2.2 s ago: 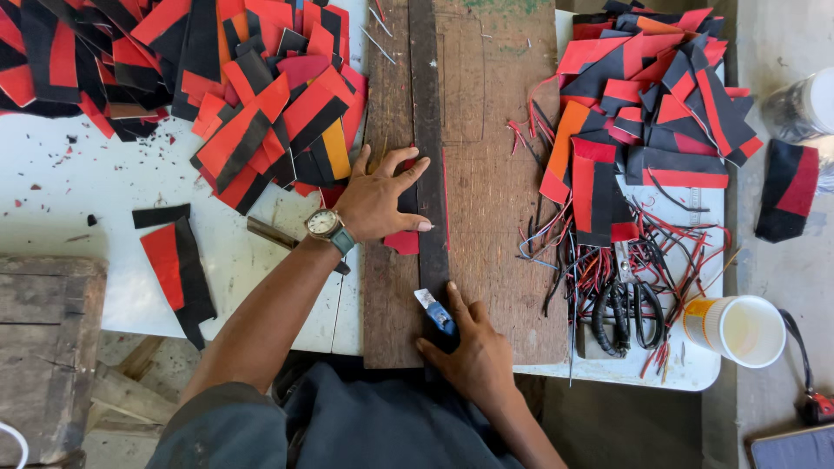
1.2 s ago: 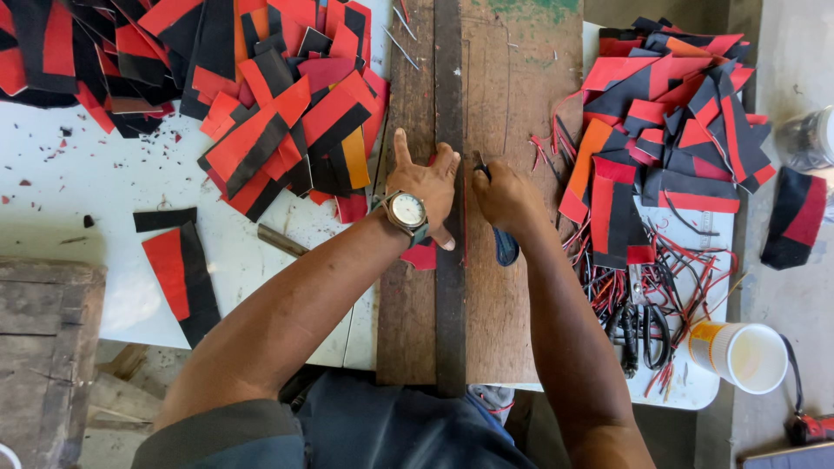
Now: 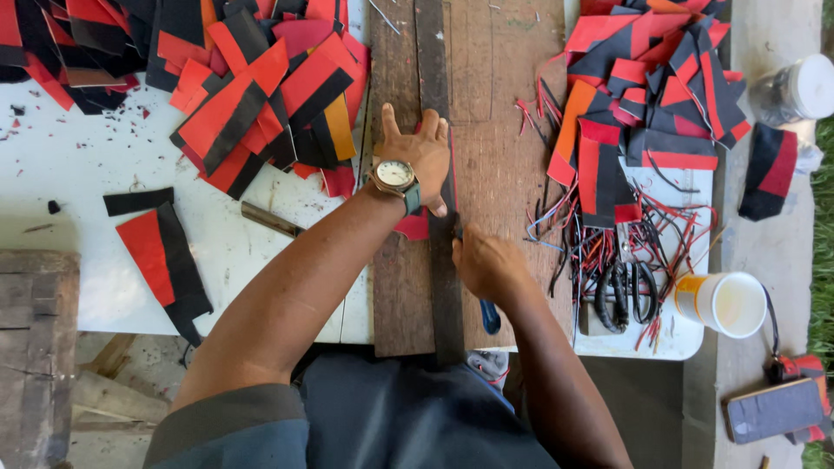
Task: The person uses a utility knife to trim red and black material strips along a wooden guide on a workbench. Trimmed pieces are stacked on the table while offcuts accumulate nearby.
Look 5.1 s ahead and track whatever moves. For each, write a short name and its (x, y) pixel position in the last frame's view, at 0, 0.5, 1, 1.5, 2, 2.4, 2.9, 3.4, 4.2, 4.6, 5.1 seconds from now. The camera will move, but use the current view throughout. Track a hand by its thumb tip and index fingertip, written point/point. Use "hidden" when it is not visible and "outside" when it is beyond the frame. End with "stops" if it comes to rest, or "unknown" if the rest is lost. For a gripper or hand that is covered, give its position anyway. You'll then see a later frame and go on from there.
blue utility knife: (478, 280) (488, 217) (478, 193) (485, 280) (492, 202) (477, 185) (487, 308) (499, 286) (446, 176) (598, 222) (451, 279)
long dark metal straightedge: (437, 159) (437, 159) (439, 166) (439, 165) (437, 150) (438, 159) (439, 157) (431, 142) (425, 135) (429, 139) (429, 142)
left hand: (438, 222)/(435, 136) (435, 226)/(433, 115) (442, 234)/(439, 123) (441, 229)/(438, 117) (441, 223)/(436, 112) (441, 231)/(438, 120) (439, 227)/(437, 115) (451, 121)/(451, 120) (383, 210)/(379, 197) (387, 210)/(383, 199) (411, 228)/(409, 218)
right hand: (455, 240)/(473, 242) (474, 179)/(484, 184) (458, 153)/(472, 163) (461, 244)/(477, 242) (474, 161)/(485, 170) (459, 145)/(471, 151) (462, 270)/(471, 253) (482, 259)/(492, 255) (432, 159)/(440, 153) (567, 200)/(594, 194) (422, 281)/(461, 255)

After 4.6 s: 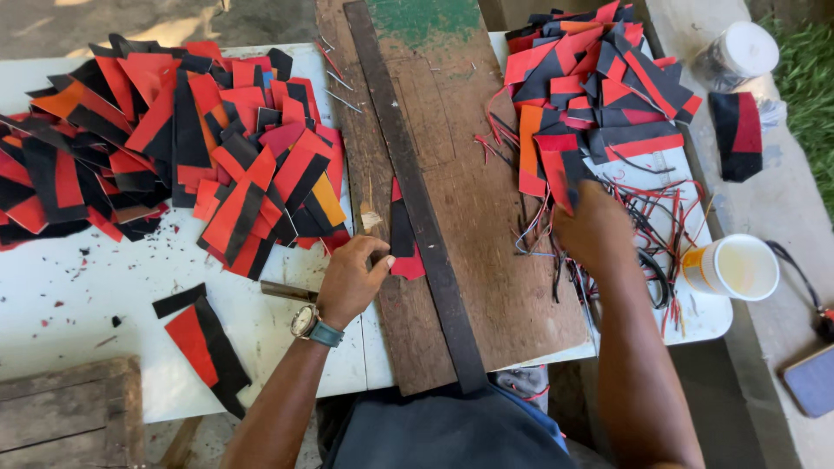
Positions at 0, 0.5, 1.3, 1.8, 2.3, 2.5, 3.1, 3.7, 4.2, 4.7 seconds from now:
blue utility knife: (589, 221) (465, 309) (635, 240) (537, 306) (476, 331) (474, 341) (477, 351) stops
long dark metal straightedge: (412, 189) (412, 191) (520, 172) (444, 177) (415, 205) (420, 206) (427, 209) stops
crimson and black tapered piece: (405, 231) (409, 230) (460, 209) (427, 216) (420, 219) (422, 223) (416, 233) stops
left hand: (390, 259)/(385, 250) (415, 270)/(412, 262) (430, 187)/(417, 179) (405, 187)/(392, 186) (432, 247)/(425, 192) (434, 241)/(431, 185) (434, 239)/(419, 190) (433, 239)/(417, 189) (432, 236)/(415, 188) (430, 243)/(418, 197)
right hand: (553, 209)/(577, 197) (437, 317)/(469, 284) (582, 250)/(579, 221) (496, 304)/(516, 255) (445, 352)/(461, 285) (444, 369)/(466, 287) (446, 369)/(472, 298) stops

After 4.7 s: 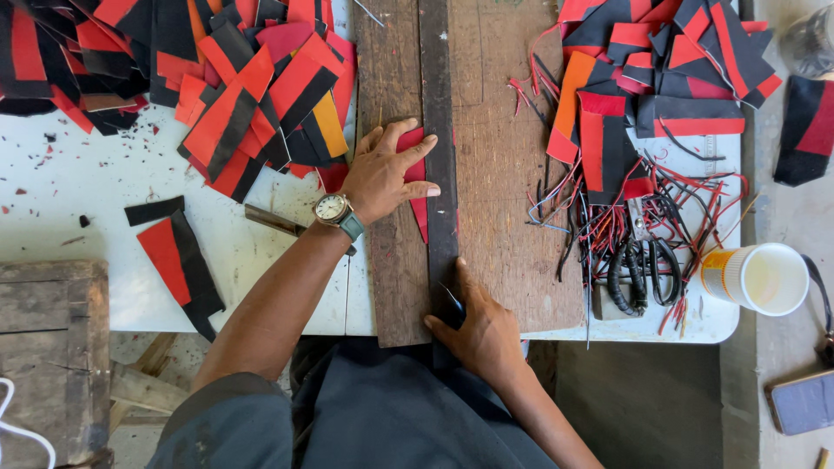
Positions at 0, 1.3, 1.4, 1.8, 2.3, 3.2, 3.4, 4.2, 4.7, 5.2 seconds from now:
blue utility knife: (464, 314) (502, 181) (501, 181) (494, 197) (493, 250) (495, 182) (495, 189) (520, 280) (494, 179) (498, 262)
left hand: (437, 194)/(432, 141) (452, 243)/(448, 125) (453, 243)/(449, 124) (453, 246)/(451, 129) (454, 241)/(450, 118) (451, 241)/(448, 122) (454, 241)/(454, 126) (453, 234)/(450, 117) stops
right hand: (430, 321)/(467, 256) (480, 140)/(494, 160) (472, 140)/(490, 153) (472, 163)/(488, 167) (471, 210)/(490, 215) (472, 140)/(488, 149) (472, 148)/(490, 156) (495, 245)/(510, 250) (471, 140)/(488, 149) (472, 223)/(485, 225)

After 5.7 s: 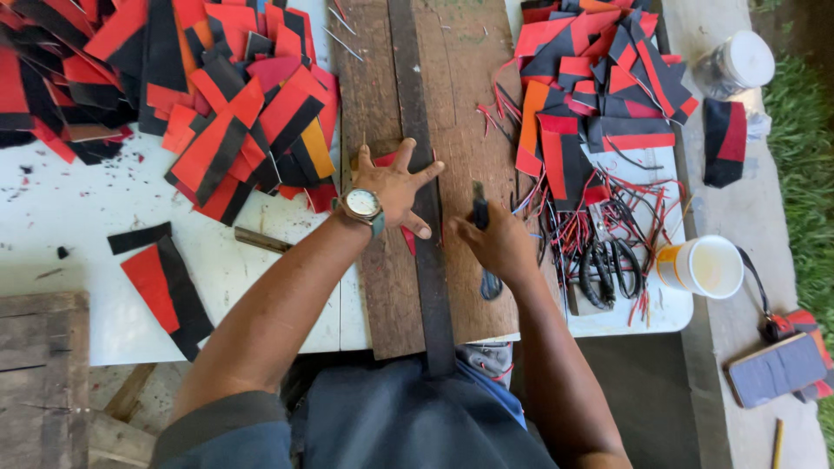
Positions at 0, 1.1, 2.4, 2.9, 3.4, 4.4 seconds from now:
blue utility knife: (486, 241) (463, 229) (472, 311) (456, 241) (470, 291) (503, 298)
long dark metal straightedge: (420, 173) (423, 174) (425, 176) (418, 171) (416, 170) (420, 144)
crimson and black tapered piece: (404, 199) (407, 198) (410, 200) (401, 196) (400, 194) (256, 118)
left hand: (423, 242)/(438, 163) (431, 241)/(413, 144) (429, 245)/(456, 190) (401, 191)/(380, 152) (401, 184)/(385, 152) (546, 142)/(549, 91)
right hand: (455, 224)/(475, 225) (444, 208)/(466, 204) (451, 274)/(464, 273) (442, 220)/(462, 216) (437, 292)/(469, 269) (475, 310)/(501, 269)

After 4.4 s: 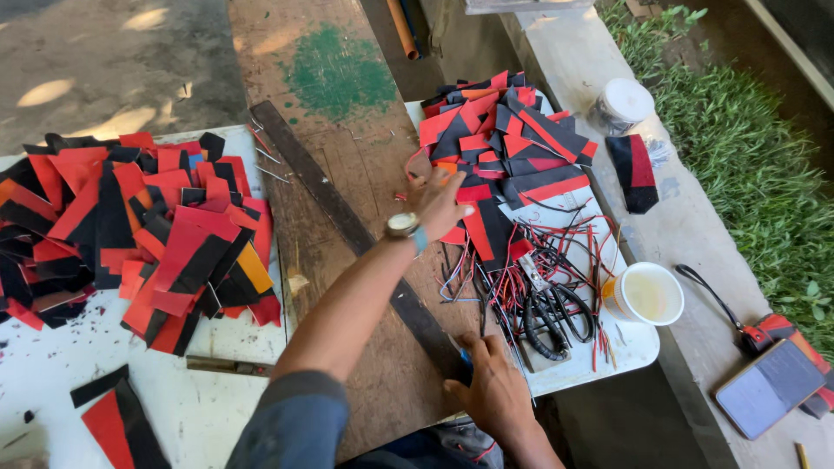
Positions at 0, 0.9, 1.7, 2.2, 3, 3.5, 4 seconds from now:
blue utility knife: (474, 365) (470, 378) (479, 363) (479, 362) (413, 411) (418, 422) (426, 416)
long dark metal straightedge: (357, 237) (360, 249) (361, 236) (365, 245) (341, 262) (349, 267) (351, 263)
red and black piece with crimson end band: (482, 225) (482, 208) (381, 252) (356, 292) stops
left hand: (476, 207)/(466, 165) (466, 180)/(459, 176) (353, 212)/(341, 191) (338, 254)/(324, 240) (367, 329)/(360, 255) (375, 333)/(359, 258) (376, 316)/(361, 248)
right hand: (449, 384)/(466, 336) (446, 403)/(478, 371) (462, 388)/(477, 337) (448, 389)/(463, 333) (395, 460)/(407, 358) (417, 468)/(416, 366) (411, 459)/(416, 367)

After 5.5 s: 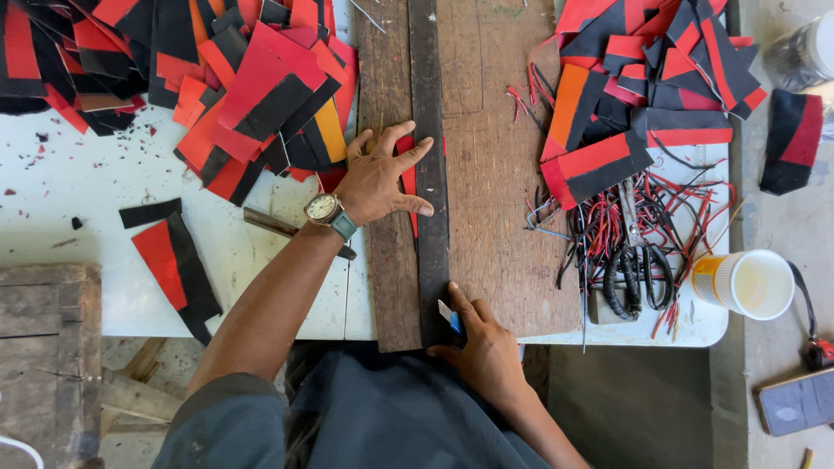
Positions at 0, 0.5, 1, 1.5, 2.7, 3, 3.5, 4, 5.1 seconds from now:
blue utility knife: (456, 322) (461, 326) (508, 244) (490, 195) (484, 298) (503, 309) (486, 192) (488, 262) (485, 204)
left hand: (435, 218)/(432, 139) (431, 222)/(428, 145) (429, 227)/(428, 136) (435, 249)/(431, 134) (439, 246)/(438, 133) (437, 245)/(437, 127) (442, 252)/(438, 132) stops
right hand: (434, 354)/(456, 281) (437, 357)/(454, 285) (493, 215)/(488, 208) (468, 157)/(479, 163) (461, 267)/(480, 266) (480, 273)/(493, 269) (462, 152)/(480, 162) (464, 227)/(478, 227) (465, 173)/(478, 173)

